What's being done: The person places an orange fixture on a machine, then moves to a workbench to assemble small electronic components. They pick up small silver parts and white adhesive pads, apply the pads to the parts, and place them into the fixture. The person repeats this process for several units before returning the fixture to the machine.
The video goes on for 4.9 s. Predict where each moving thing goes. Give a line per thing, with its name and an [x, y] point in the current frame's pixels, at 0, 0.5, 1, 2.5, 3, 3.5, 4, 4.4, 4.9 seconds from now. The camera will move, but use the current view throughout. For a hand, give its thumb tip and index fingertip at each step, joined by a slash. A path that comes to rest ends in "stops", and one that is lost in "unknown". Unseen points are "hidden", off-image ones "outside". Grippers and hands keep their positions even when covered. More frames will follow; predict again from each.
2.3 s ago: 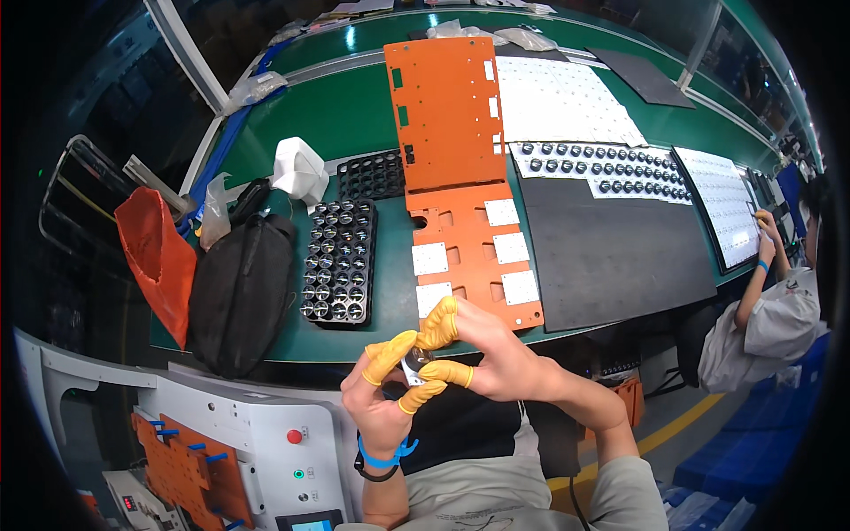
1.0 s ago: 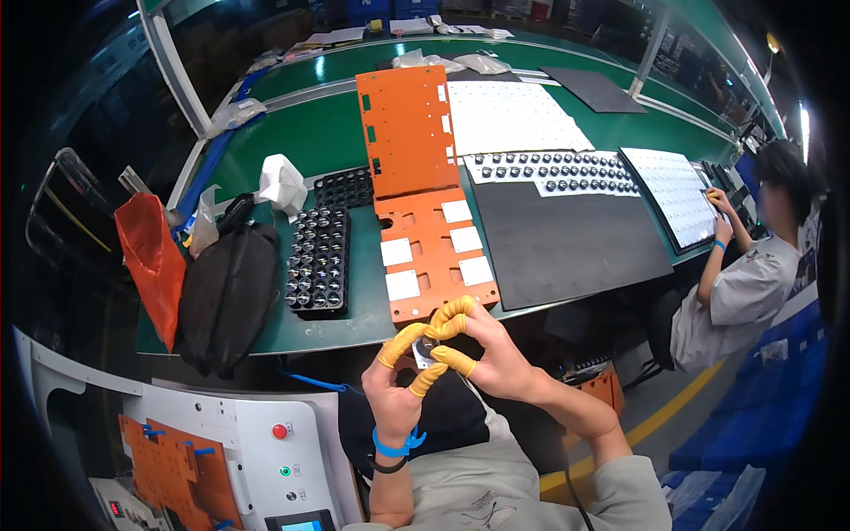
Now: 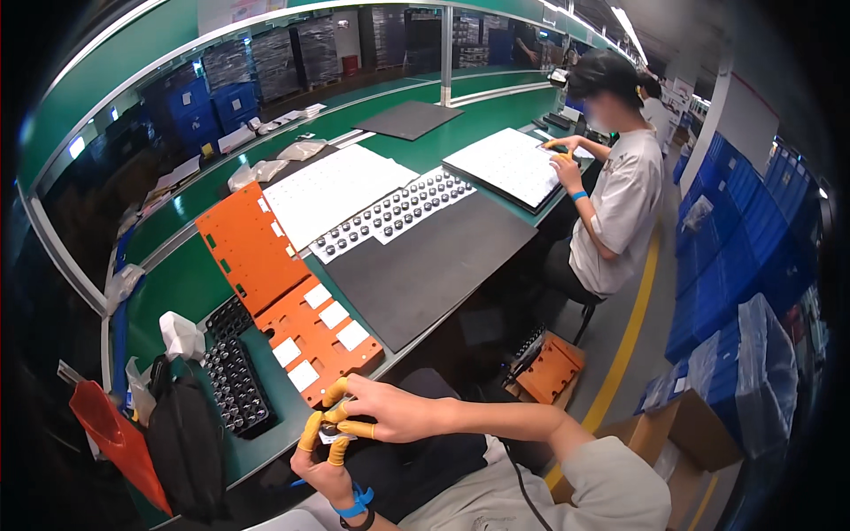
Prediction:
orange hinged fixture: [295, 316] [295, 316] [295, 316] [295, 316] [308, 323] [303, 319] [317, 336] stops
small white square plate with round lens: [331, 430] [313, 432] [326, 419] [279, 333] [280, 330] [276, 330] hidden hidden hidden
left hand: [348, 434]/[318, 414] [312, 440]/[295, 416] [329, 425]/[305, 411] [272, 331]/[265, 346] [272, 333]/[269, 346] [274, 332]/[263, 342] [293, 416]/[289, 411] [304, 411]/[304, 408] [306, 409]/[308, 407]
right hand: [347, 434]/[338, 422] [328, 439]/[302, 416] [335, 427]/[312, 408] [350, 368]/[336, 355] [275, 234]/[282, 218] [279, 248]/[285, 240] [366, 339]/[342, 327] [368, 357]/[344, 334] [369, 360]/[343, 333]

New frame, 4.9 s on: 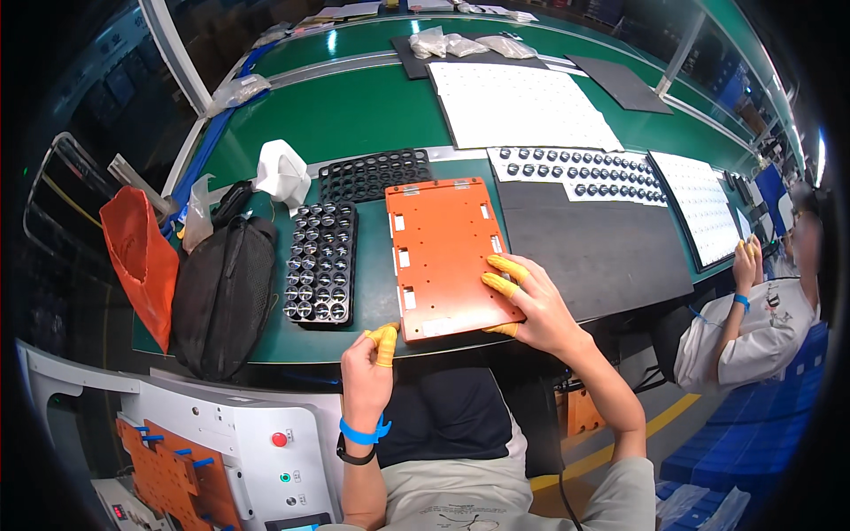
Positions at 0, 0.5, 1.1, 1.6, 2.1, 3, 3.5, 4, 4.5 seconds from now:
orange hinged fixture: [452, 258] [452, 261] [451, 259] [459, 299] [158, 486] [152, 488] stops
left hand: [392, 332]/[392, 327] [392, 337]/[390, 329] [439, 326]/[410, 319] [459, 389]/[424, 358] outside outside [212, 529]/outside [210, 528]/[201, 524] outside
right hand: [493, 319]/[490, 277] [496, 322]/[506, 263] [509, 262]/[507, 243] [522, 301]/[512, 272] [179, 436]/[179, 421] [150, 457]/[158, 459] [263, 495]/[243, 491] [342, 484]/[311, 475] [338, 480]/[303, 476]

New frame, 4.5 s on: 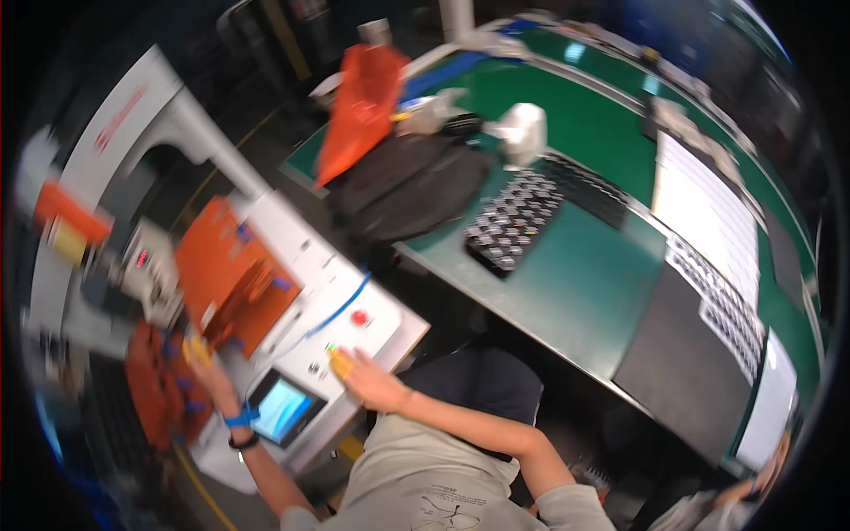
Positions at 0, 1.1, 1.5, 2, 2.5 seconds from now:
orange hinged fixture: [151, 384] [156, 379] [150, 376] [142, 384] [268, 365]
left hand: [206, 351]/[190, 335] [160, 410]/[181, 414] [142, 411]/[167, 417] [128, 408]/[128, 397] [223, 433]/[221, 398]
right hand: [361, 386]/[338, 361] [353, 387]/[338, 357] [367, 389]/[350, 365] [367, 386]/[350, 370] [361, 431]/[343, 390]

